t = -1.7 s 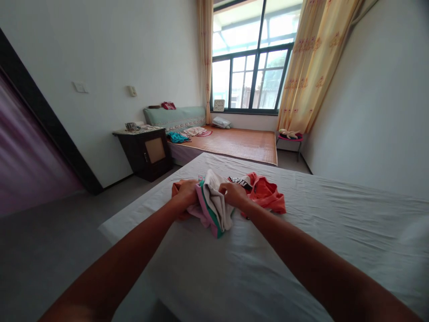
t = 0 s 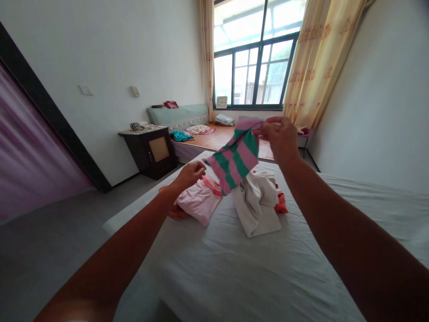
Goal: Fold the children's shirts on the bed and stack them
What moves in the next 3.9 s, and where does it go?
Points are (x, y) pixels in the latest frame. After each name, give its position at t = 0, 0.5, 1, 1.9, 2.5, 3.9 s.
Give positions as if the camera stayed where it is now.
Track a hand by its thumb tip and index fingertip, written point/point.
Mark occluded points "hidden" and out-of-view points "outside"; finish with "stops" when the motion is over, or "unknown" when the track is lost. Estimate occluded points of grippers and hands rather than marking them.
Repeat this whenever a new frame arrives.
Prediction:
pink shirt with red collar: (200, 200) (201, 198) (219, 151) (180, 191) stops
rust orange shirt: (176, 209) (176, 209) (176, 209) (183, 203) hidden (219, 191)
green and pink striped shirt: (236, 157) (256, 177) (258, 177) (229, 181) hidden hidden
red shirt with lettering: (280, 201) (280, 201) (280, 201) (275, 201) (240, 183) (249, 193)
left hand: (207, 171)/(207, 172) (202, 183)/(203, 182) (201, 132)/(199, 130) (192, 200)/(194, 197) unknown
right hand: (262, 128)/(262, 126) (254, 163)/(256, 163) (255, 161)/(257, 161) (263, 193)/(261, 191) (243, 159)/(241, 155) (236, 136)/(238, 142)

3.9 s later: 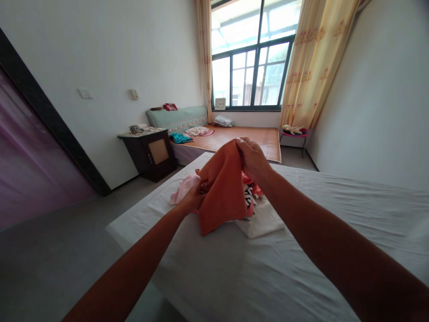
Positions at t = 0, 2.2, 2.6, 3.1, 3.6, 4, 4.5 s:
pink shirt with red collar: (184, 189) (219, 177) (223, 183) (228, 189) (231, 195) (222, 188) (213, 205)
rust orange shirt: (223, 190) (198, 167) hidden hidden hidden hidden (224, 185)
green and pink striped shirt: hidden (202, 139) (213, 163) (213, 163) (213, 163) (225, 176) (195, 168)
white shirt: (263, 219) (221, 135) (218, 200) (222, 193) (194, 193) (195, 195) (204, 221)
left hand: (216, 195)/(214, 184) (197, 161)/(198, 160) (175, 174)/(180, 175) (198, 180)/(199, 178) (167, 168)/(164, 166) (214, 193)/(210, 175) (190, 192)/(188, 188)
right hand: (237, 137)/(239, 143) (219, 126)/(220, 99) (232, 166)/(231, 167) (238, 164)/(239, 169) (241, 163)/(240, 166) (226, 167)/(226, 168) (235, 159)/(234, 159)

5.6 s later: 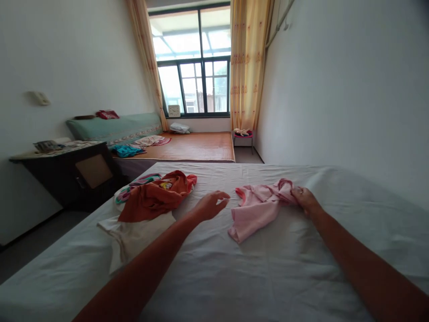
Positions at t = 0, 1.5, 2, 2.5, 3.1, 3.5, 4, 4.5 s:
pink shirt with red collar: (260, 207) (252, 195) (253, 200) (265, 193) (260, 192) (258, 192) (255, 196) (256, 196)
left hand: (227, 200)/(231, 198) (209, 185)/(206, 179) (211, 190)/(212, 188) (201, 176)/(198, 169) (232, 205)/(242, 203) (232, 204)/(236, 196) (230, 211)/(233, 202) (223, 203)/(228, 202)
right hand: (289, 188)/(290, 188) (297, 188)/(295, 187) (299, 197)/(295, 195) (299, 186)/(295, 184) (300, 210)/(287, 202) (302, 206)/(291, 203) (297, 200)/(291, 198) (297, 199)/(291, 199)

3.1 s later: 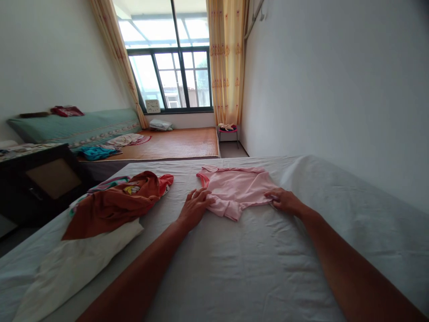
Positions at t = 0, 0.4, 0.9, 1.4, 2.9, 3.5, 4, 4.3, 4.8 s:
pink shirt with red collar: (237, 189) (235, 189) (232, 194) (233, 193) (232, 207) stops
left hand: (207, 205)/(217, 202) (206, 205)/(210, 196) (205, 212)/(209, 202) (197, 205)/(202, 203) (213, 200)/(216, 192) (219, 181)/(219, 176) (218, 181)/(218, 175) (208, 177)/(206, 173) (195, 175)/(199, 173)
right hand: (277, 203)/(265, 196) (278, 198)/(268, 196) (273, 194)/(268, 192) (273, 193)/(268, 193) (242, 182)/(241, 175) (239, 181)/(236, 177) (243, 182)/(238, 181) (266, 173)/(265, 171) (236, 169)/(235, 167)

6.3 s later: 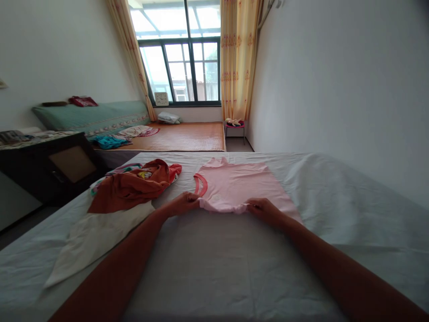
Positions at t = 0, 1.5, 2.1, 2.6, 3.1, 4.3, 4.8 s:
pink shirt with red collar: (240, 188) (237, 181) (239, 182) (234, 183) (231, 181) (237, 180) (237, 180)
left hand: (204, 202)/(203, 206) (198, 190)/(203, 189) (199, 191)/(204, 184) (204, 185)/(209, 184) (201, 181)/(208, 182) (214, 184)/(220, 179) (222, 193)/(221, 184)
right hand: (246, 205)/(245, 212) (278, 181)/(277, 181) (279, 183)/(279, 174) (230, 181)/(232, 185) (237, 185)/(231, 187) (229, 188)/(223, 181) (264, 181)/(265, 174)

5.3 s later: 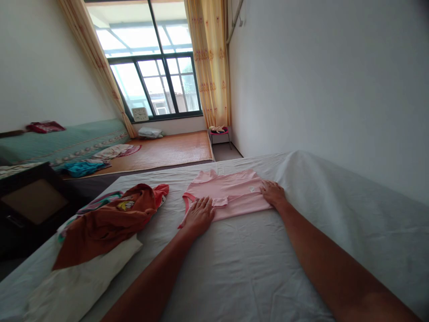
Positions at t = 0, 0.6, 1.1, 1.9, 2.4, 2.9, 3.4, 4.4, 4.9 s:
pink shirt with red collar: (227, 195) (227, 195) (229, 198) (233, 208) (236, 207) (233, 209) (234, 209) (228, 219) (230, 219)
left hand: (214, 211)/(213, 200) (215, 212)/(214, 201) (189, 226)/(204, 215) (218, 210)/(220, 203) (225, 217)/(230, 209) (216, 205)/(220, 204) (200, 185)/(198, 185) (194, 216)/(200, 214) (192, 207)/(193, 195)
right hand: (261, 187)/(261, 182) (263, 187)/(262, 180) (277, 205)/(264, 202) (241, 189)/(236, 189) (251, 176)/(251, 176) (249, 181)/(248, 177) (251, 180)/(250, 179) (228, 213)/(221, 211) (227, 202)/(224, 197)

